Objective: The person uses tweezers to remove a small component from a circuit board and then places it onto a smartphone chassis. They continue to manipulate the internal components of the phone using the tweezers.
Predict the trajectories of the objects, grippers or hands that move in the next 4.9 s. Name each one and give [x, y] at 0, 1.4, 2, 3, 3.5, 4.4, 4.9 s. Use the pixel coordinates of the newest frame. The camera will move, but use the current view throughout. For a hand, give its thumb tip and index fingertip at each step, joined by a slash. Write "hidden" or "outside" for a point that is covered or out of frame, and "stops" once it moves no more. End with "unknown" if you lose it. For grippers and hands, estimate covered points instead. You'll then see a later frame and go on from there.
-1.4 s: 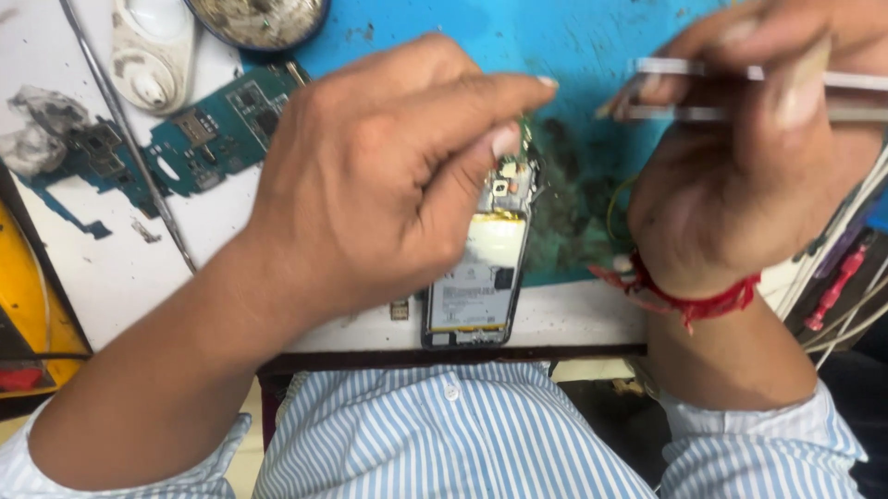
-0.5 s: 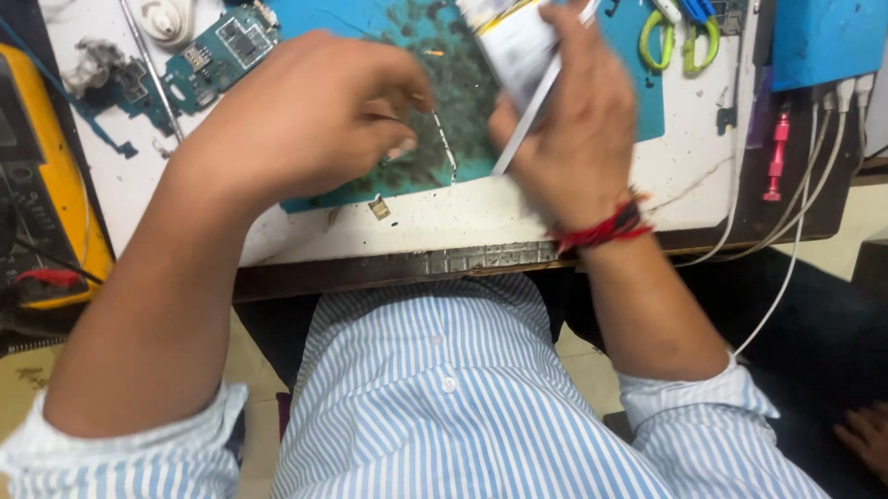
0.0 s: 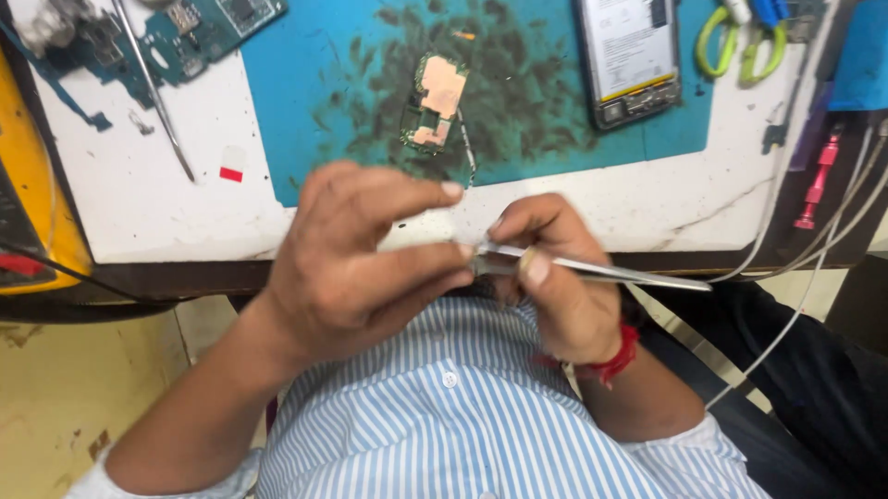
metal tweezers: [594, 269] [526, 116] [609, 110] [529, 160] [521, 170] [567, 70] [545, 89]
small green circuit board with copper shields: [436, 101] [441, 90] [426, 66] [419, 64] [415, 64] [398, 46] [401, 50]
left hand: [469, 279]/[457, 240] [425, 150]/[396, 110] [406, 121]/[411, 96] [410, 99]/[395, 108] [399, 92]/[391, 97] [397, 102]/[396, 95] [403, 110]/[399, 95]
right hand: [547, 256]/[512, 226] [484, 142]/[495, 85] [528, 96]/[530, 46] [456, 134]/[492, 140] [452, 127]/[475, 139] [525, 81]/[547, 46] [486, 101]/[496, 69]

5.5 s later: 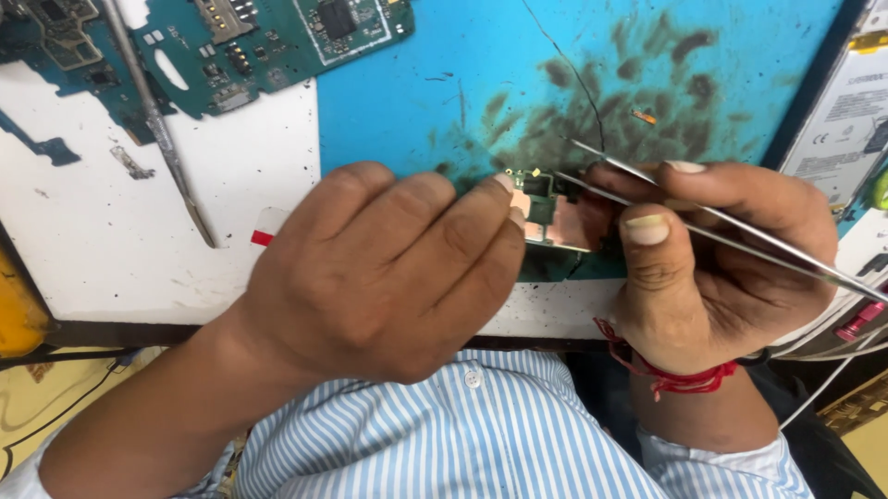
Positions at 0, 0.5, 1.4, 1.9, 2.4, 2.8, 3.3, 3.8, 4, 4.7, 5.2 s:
metal tweezers: [728, 226] [723, 245] [693, 239] [691, 241] [690, 242] [690, 245] [687, 237] [688, 240] [687, 236] [691, 232] [696, 219]
small green circuit board with copper shields: [558, 211] [521, 211] [504, 212] stops
left hand: [507, 235]/[495, 208] [518, 262]/[494, 181] [516, 247]/[495, 175] [515, 243]/[498, 181] [514, 235]/[497, 180] [514, 236]/[498, 180] [513, 241]/[493, 183] [510, 246]/[494, 187] stops
right hand: [646, 221]/[680, 179] [621, 226]/[665, 182] [585, 227]/[609, 192] [586, 228]/[610, 194] [583, 226]/[609, 196] [586, 228]/[610, 201] [589, 227]/[615, 195] [590, 229]/[615, 196] [587, 225]/[617, 191] [590, 218]/[621, 181] [606, 203]/[636, 179]

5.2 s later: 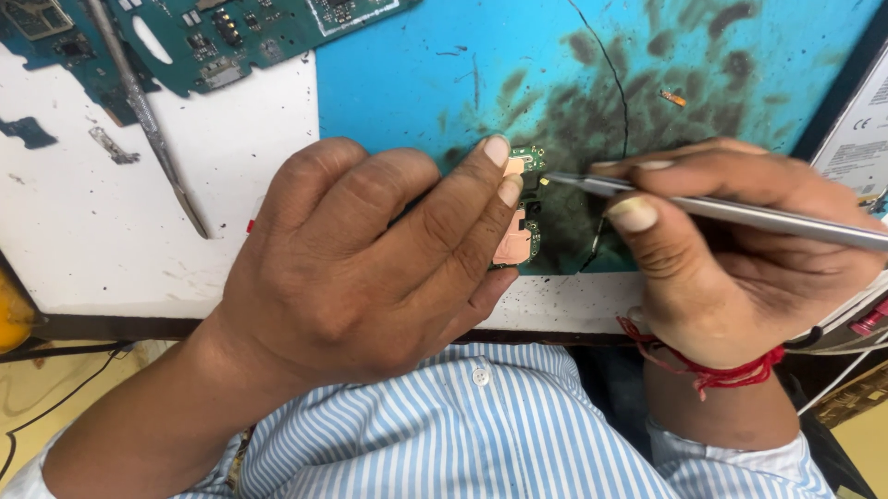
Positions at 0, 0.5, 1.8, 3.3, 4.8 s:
metal tweezers: [728, 212] [717, 231] [720, 234] [720, 244] [731, 241]
small green circuit board with copper shields: [513, 208] [513, 213] [512, 214] [511, 213] [491, 187]
left hand: [522, 244]/[503, 173] [524, 252]/[505, 181] [521, 254]/[502, 184] [516, 247]/[496, 192] [476, 214]/[483, 173]
right hand: [627, 193]/[661, 166] [610, 209]/[645, 182] [619, 219]/[648, 192] [632, 233]/[667, 186] [627, 225]/[669, 175]

